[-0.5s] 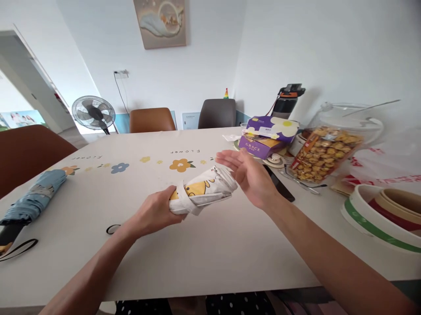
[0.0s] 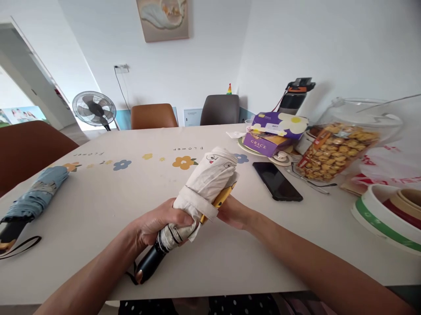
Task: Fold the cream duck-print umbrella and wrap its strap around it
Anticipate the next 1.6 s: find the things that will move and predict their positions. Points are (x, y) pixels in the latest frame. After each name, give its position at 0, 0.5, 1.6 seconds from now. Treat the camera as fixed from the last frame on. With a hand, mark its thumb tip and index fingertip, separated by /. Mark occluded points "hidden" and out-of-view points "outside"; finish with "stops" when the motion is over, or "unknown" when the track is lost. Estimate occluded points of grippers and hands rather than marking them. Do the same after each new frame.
cream duck-print folding umbrella: (189, 210) (187, 206) (193, 201)
left hand: (191, 221)/(202, 211) (187, 211)/(197, 212) (202, 205)/(199, 198)
right hand: (201, 208)/(191, 197) (201, 195)/(204, 201) (209, 197)/(216, 208)

